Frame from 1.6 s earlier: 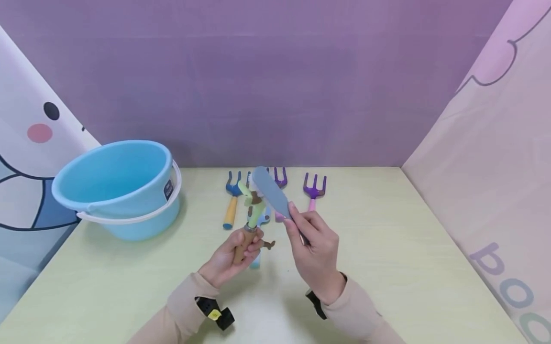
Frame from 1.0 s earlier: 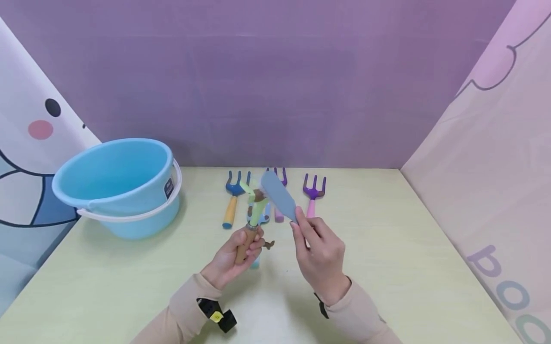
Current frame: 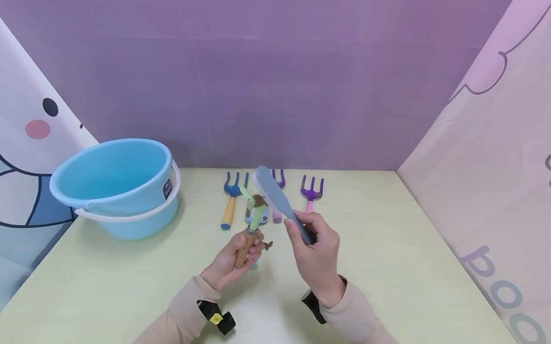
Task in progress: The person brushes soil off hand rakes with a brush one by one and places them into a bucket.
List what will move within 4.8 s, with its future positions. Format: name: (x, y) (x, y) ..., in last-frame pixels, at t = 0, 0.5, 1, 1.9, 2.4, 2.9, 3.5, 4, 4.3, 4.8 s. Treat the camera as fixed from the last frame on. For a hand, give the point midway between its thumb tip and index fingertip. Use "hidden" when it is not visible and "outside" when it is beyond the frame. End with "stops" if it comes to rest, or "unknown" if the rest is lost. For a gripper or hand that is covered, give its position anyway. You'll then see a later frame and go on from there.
light green hand rake with wooden handle: (253, 227) (251, 228) (251, 225) (248, 222) (243, 233) (243, 238) (243, 235) (243, 237) (245, 235) (238, 222)
gray-blue cleaning brush: (284, 205) (276, 208) (274, 209) (284, 209) (294, 222) (294, 217) (291, 221) (293, 215) (300, 210) (311, 205)
left hand: (251, 237) (252, 237) (252, 235) (246, 235) (237, 246) (235, 253) (238, 250) (239, 250) (240, 244) (233, 229)
right hand: (287, 220) (276, 224) (272, 226) (287, 223) (302, 235) (305, 232) (298, 236) (301, 229) (307, 224) (317, 220)

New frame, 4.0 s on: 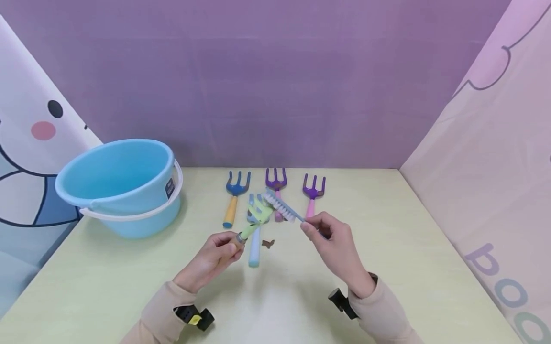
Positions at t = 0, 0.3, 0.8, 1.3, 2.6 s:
light green hand rake with wooden handle: (244, 235) (245, 233) (239, 221) (232, 228) (169, 196)
gray-blue cleaning brush: (294, 213) (300, 209) (311, 203) (319, 205) (318, 211)
left hand: (239, 248) (241, 243) (234, 227) (226, 234) (162, 208)
right hand: (302, 227) (307, 222) (317, 218) (324, 219) (322, 222)

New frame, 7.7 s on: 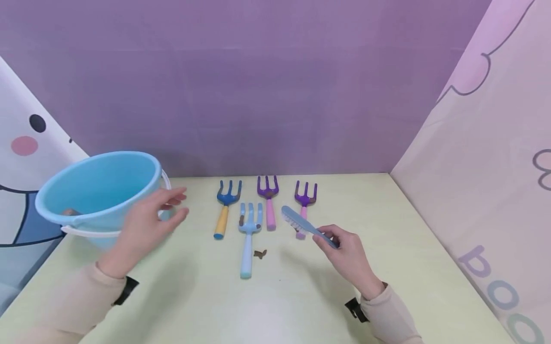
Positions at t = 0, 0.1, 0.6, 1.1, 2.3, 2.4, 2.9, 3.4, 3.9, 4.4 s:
gray-blue cleaning brush: (308, 226) (308, 227) (302, 229) (299, 230) (299, 232) (299, 232) (298, 233) (294, 234) (291, 235) (289, 233)
dark blue hand rake with yellow handle: (225, 208) (225, 208) (225, 208) (225, 208) (222, 207) (222, 207) (224, 206) (223, 210) (228, 218) (235, 224)
left hand: (186, 201) (194, 206) (216, 222) (221, 218) (215, 216) (215, 216) (217, 215) (216, 219) (223, 228) (228, 234)
right hand: (314, 236) (313, 236) (309, 238) (306, 239) (305, 241) (305, 241) (305, 243) (302, 244) stops

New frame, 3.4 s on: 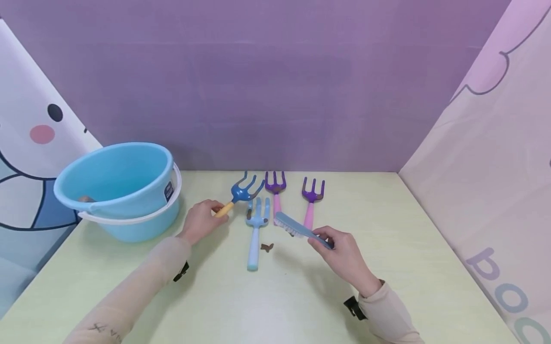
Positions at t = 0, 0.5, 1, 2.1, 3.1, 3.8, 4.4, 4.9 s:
gray-blue cleaning brush: (301, 229) (298, 230) (297, 229) (296, 218) (294, 216) (286, 222) (285, 220) (292, 210)
dark blue hand rake with yellow handle: (232, 204) (237, 212) (244, 217) (253, 226) (257, 232) stops
left hand: (224, 212) (231, 221) (236, 227) (244, 237) (247, 242) stops
right hand: (309, 239) (305, 239) (305, 239) (303, 229) (298, 228) (291, 233) (292, 232) (298, 223)

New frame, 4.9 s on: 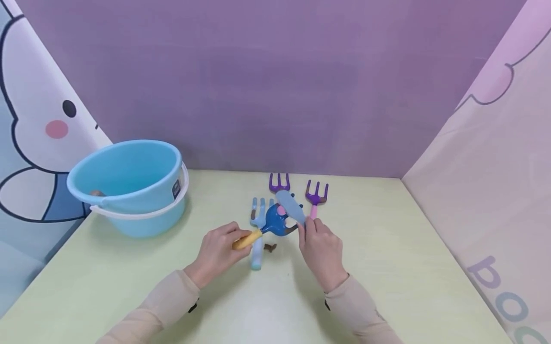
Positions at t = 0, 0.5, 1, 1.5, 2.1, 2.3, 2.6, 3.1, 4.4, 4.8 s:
gray-blue cleaning brush: (296, 211) (291, 215) (280, 221) (281, 221) (290, 214) (293, 215) (294, 221) (290, 228) (292, 222) (285, 226)
dark blue hand rake with yellow handle: (260, 233) (261, 234) (259, 235) (258, 236) (256, 233) (253, 230) (247, 223) (247, 222) (247, 225) (249, 226)
left hand: (249, 242) (249, 243) (247, 243) (247, 245) (245, 244) (242, 241) (237, 235) (237, 233) (237, 236) (239, 237)
right hand: (302, 225) (295, 228) (284, 233) (285, 232) (295, 226) (299, 227) (302, 234) (296, 238) (297, 234) (290, 237)

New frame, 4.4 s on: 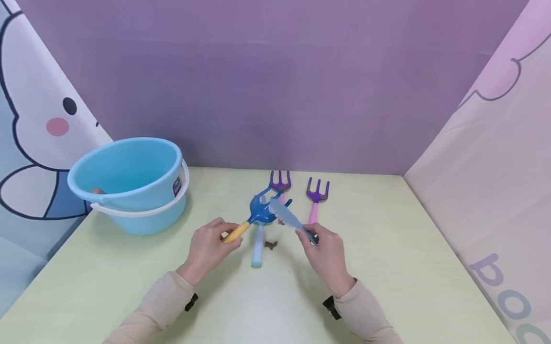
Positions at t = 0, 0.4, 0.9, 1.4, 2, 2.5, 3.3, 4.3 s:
gray-blue cleaning brush: (293, 220) (286, 224) (288, 224) (304, 214) (312, 213) (312, 212) (307, 211) hidden
dark blue hand rake with yellow handle: (248, 223) (250, 224) (250, 225) (243, 225) (241, 226) (236, 217) (236, 213) hidden
right hand: (298, 232) (291, 235) (293, 235) (308, 227) (316, 224) (316, 223) (311, 222) unknown

